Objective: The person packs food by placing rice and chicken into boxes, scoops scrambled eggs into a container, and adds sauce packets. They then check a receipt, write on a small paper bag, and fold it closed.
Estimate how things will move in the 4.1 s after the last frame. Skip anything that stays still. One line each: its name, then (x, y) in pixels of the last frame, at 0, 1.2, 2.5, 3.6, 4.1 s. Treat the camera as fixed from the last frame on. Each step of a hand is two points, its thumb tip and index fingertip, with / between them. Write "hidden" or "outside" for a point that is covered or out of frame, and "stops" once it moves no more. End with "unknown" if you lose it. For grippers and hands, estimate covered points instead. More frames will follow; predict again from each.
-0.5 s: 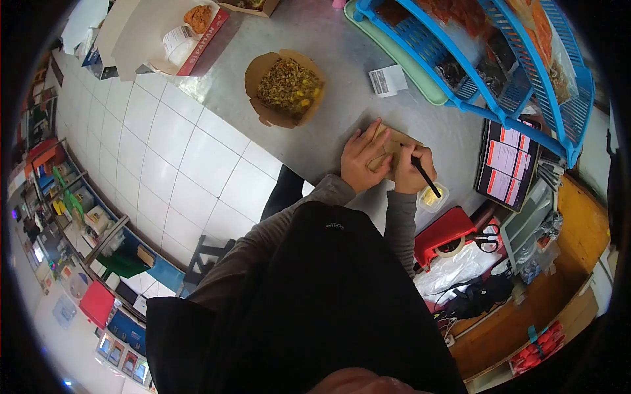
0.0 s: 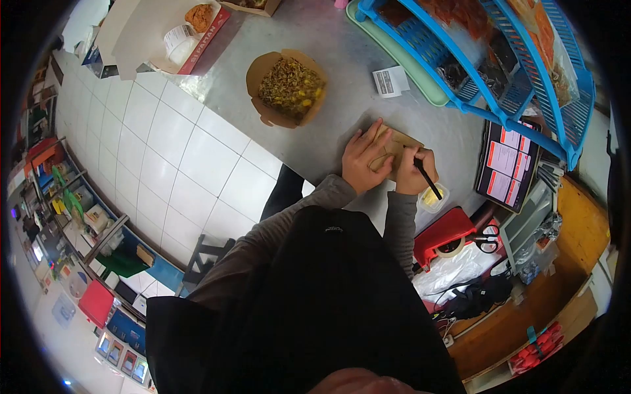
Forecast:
black pen: (426, 177) (430, 179) (435, 179) (346, 129) (301, 140)
brown paper takeout box of egg and shredded topping: (287, 89) (287, 89) (287, 89) (316, 112) (303, 107)
left hand: (389, 159)/(390, 131) (389, 159)/(390, 131) (386, 169)/(385, 139) (296, 129)/(303, 104) (281, 116)/(276, 79)
right hand: (413, 142)/(413, 155) (418, 145)/(416, 155) (439, 155)/(438, 152) (329, 108)/(347, 85) (300, 121)/(301, 89)

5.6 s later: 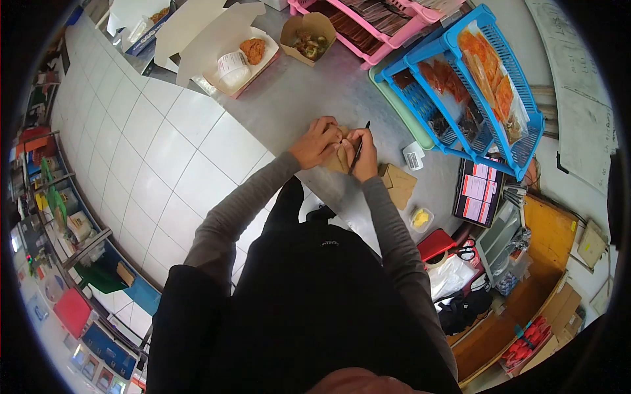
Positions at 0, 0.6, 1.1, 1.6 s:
right hand: (346, 141)/(356, 140) (344, 136)/(354, 138) (341, 156)/(352, 141) (347, 140)/(353, 140)

